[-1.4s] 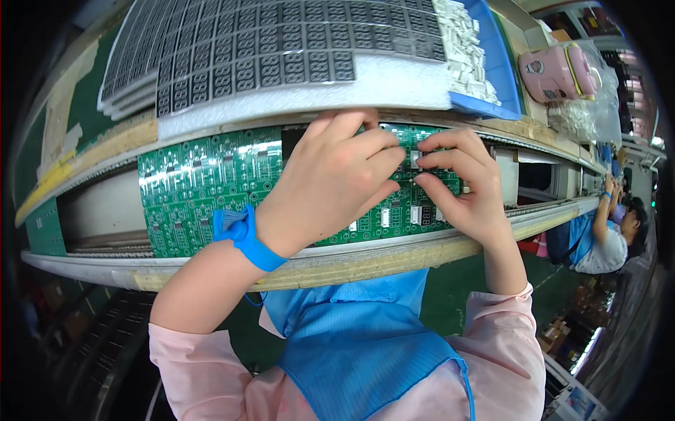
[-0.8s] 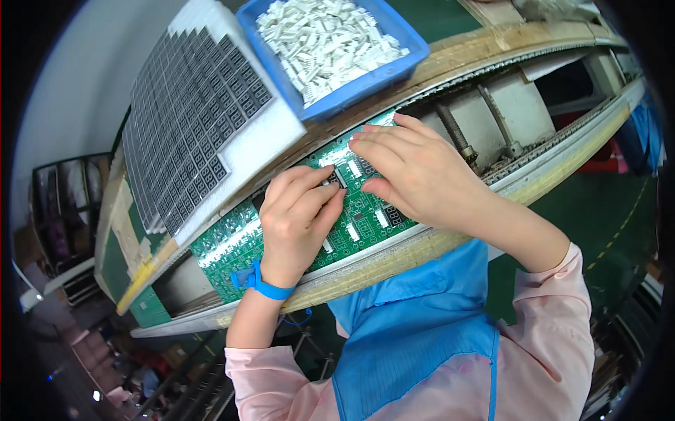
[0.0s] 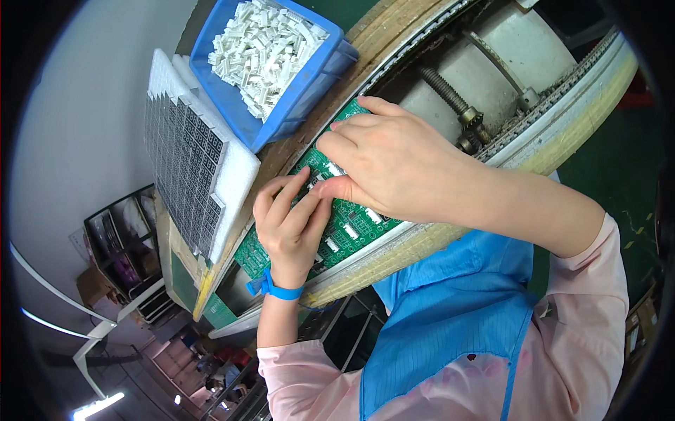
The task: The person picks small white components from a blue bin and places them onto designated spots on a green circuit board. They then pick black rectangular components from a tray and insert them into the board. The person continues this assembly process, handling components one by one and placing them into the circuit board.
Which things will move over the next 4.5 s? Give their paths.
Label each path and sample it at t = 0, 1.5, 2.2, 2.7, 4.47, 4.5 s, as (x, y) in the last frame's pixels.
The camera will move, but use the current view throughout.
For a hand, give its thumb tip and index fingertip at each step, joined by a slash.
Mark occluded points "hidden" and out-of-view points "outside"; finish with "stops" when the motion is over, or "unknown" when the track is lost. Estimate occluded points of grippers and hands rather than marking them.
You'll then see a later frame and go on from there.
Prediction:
black seven-segment display: hidden hidden (225, 178) (293, 193) (384, 200) (384, 201)
left hand: (321, 198)/(317, 187) (228, 212)/(208, 193) (232, 186)/(213, 179) (225, 193)/(209, 188) (331, 211)/(320, 199) (329, 213)/(316, 201)
right hand: (326, 194)/(341, 157) (260, 203)/(246, 196) (238, 174)/(216, 175) (309, 200)/(299, 194) (400, 206)/(381, 207) (399, 207)/(382, 208)

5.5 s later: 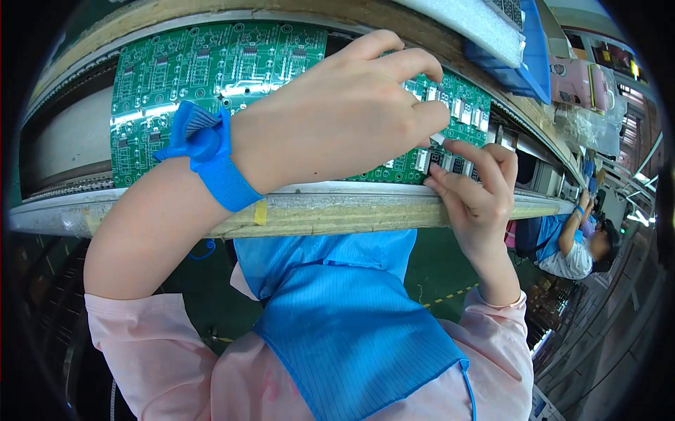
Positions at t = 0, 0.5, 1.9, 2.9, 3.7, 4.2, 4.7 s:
black seven-segment display: (438, 138) (422, 129) hidden hidden (434, 95) hidden hidden
black seven-segment display: hidden hidden hidden hidden hidden (421, 125) (421, 161)
left hand: (417, 132)/(420, 117) (407, 149)/(435, 114) (366, 129)/(361, 111) (362, 134)/(360, 109) (368, 130)/(362, 106) (418, 167)/(454, 82) (380, 120)/(431, 71)
right hand: (432, 180)/(443, 165) (428, 146)/(434, 121) (419, 114)/(420, 99) (420, 112)/(421, 99) (422, 109)/(422, 106) (421, 147)/(417, 118) (420, 175)/(428, 155)

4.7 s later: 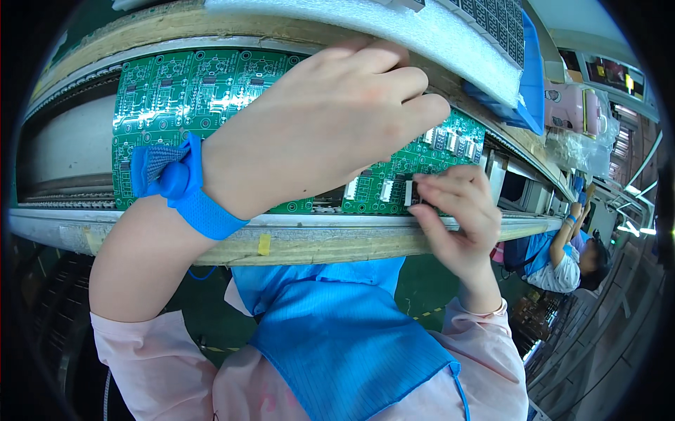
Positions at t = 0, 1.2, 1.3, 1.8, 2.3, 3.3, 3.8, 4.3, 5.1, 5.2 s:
black seven-segment display: (415, 193) (405, 195) (404, 195) (400, 194) (428, 187) hidden hidden hidden hidden hidden
left hand: (377, 154)/(429, 109) (363, 136)/(414, 98) (363, 138)/(414, 99) (374, 154)/(413, 124) (362, 208)/(385, 194) (348, 202)/(367, 193) (336, 198)/(359, 191) (336, 203)/(361, 192) stops
right hand: (413, 206)/(421, 189) (404, 205)/(410, 201) (404, 204)/(409, 201) (399, 216)/(412, 193) (404, 201)/(416, 182) (403, 197)/(402, 195) (411, 187)/(402, 192) (409, 190)/(402, 197) stops

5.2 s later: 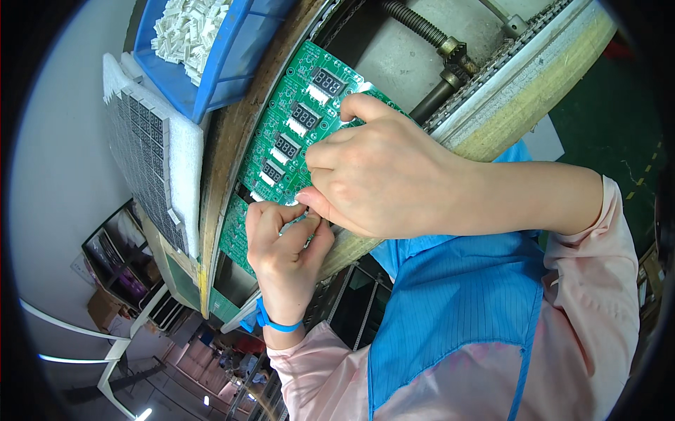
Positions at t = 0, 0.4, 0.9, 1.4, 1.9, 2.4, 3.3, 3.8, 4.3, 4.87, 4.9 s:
green circuit board panel: (317, 141) (317, 141) (317, 141) (355, 97) (366, 89) stops
black seven-segment display: hidden hidden hidden hidden hidden (174, 208) (304, 112) (303, 125) (297, 136) stops
left hand: (321, 230)/(315, 217) (322, 228)/(315, 219) (323, 229)/(314, 219) (182, 232)/(148, 213) (197, 207)/(166, 191) (199, 202)/(178, 197) (213, 214)/(179, 211) (355, 200)/(345, 167) (355, 197)/(345, 165) (362, 201)/(355, 172) (361, 202)/(355, 172)
right hand: (316, 204)/(347, 190) (317, 207)/(347, 189) (317, 204)/(348, 187) (339, 83)/(402, 90) (191, 197)/(176, 178) (188, 199)/(174, 200) (338, 105)/(301, 98) (338, 109)/(303, 111) (335, 113)/(300, 118) stops

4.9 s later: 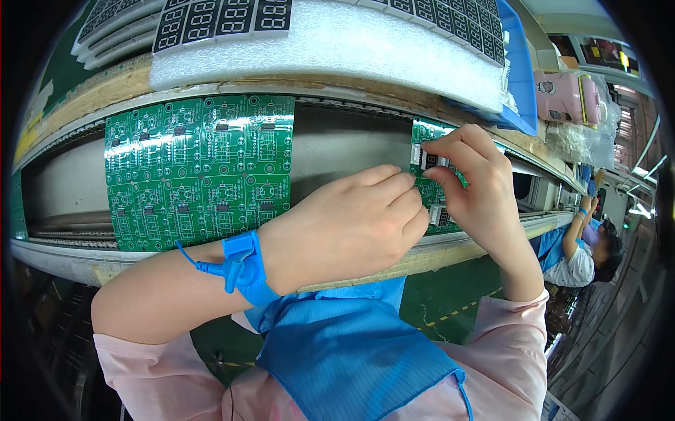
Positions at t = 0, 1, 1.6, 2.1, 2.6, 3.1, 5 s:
black seven-segment display: (429, 160) (429, 158) (428, 156) (430, 156) (430, 156) (409, 150) (405, 150)
left hand: (384, 235)/(400, 211) (387, 234)/(402, 209) (386, 236)/(401, 211) (395, 231)/(416, 205) (388, 229)/(400, 213) (368, 163)/(392, 149) (375, 224)/(399, 191)
right hand: (438, 172)/(434, 149) (437, 166)/(449, 138) (437, 165)/(444, 139) (435, 180)/(439, 164) (455, 195)/(465, 186) (420, 225)/(435, 206) (412, 236)/(427, 209)

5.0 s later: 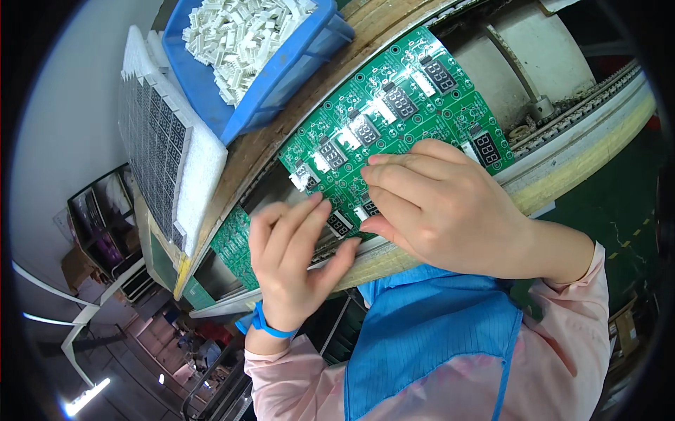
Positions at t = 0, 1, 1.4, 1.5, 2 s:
left hand: (341, 236)/(327, 209) (346, 244)/(345, 231) (346, 244)/(343, 233) stops

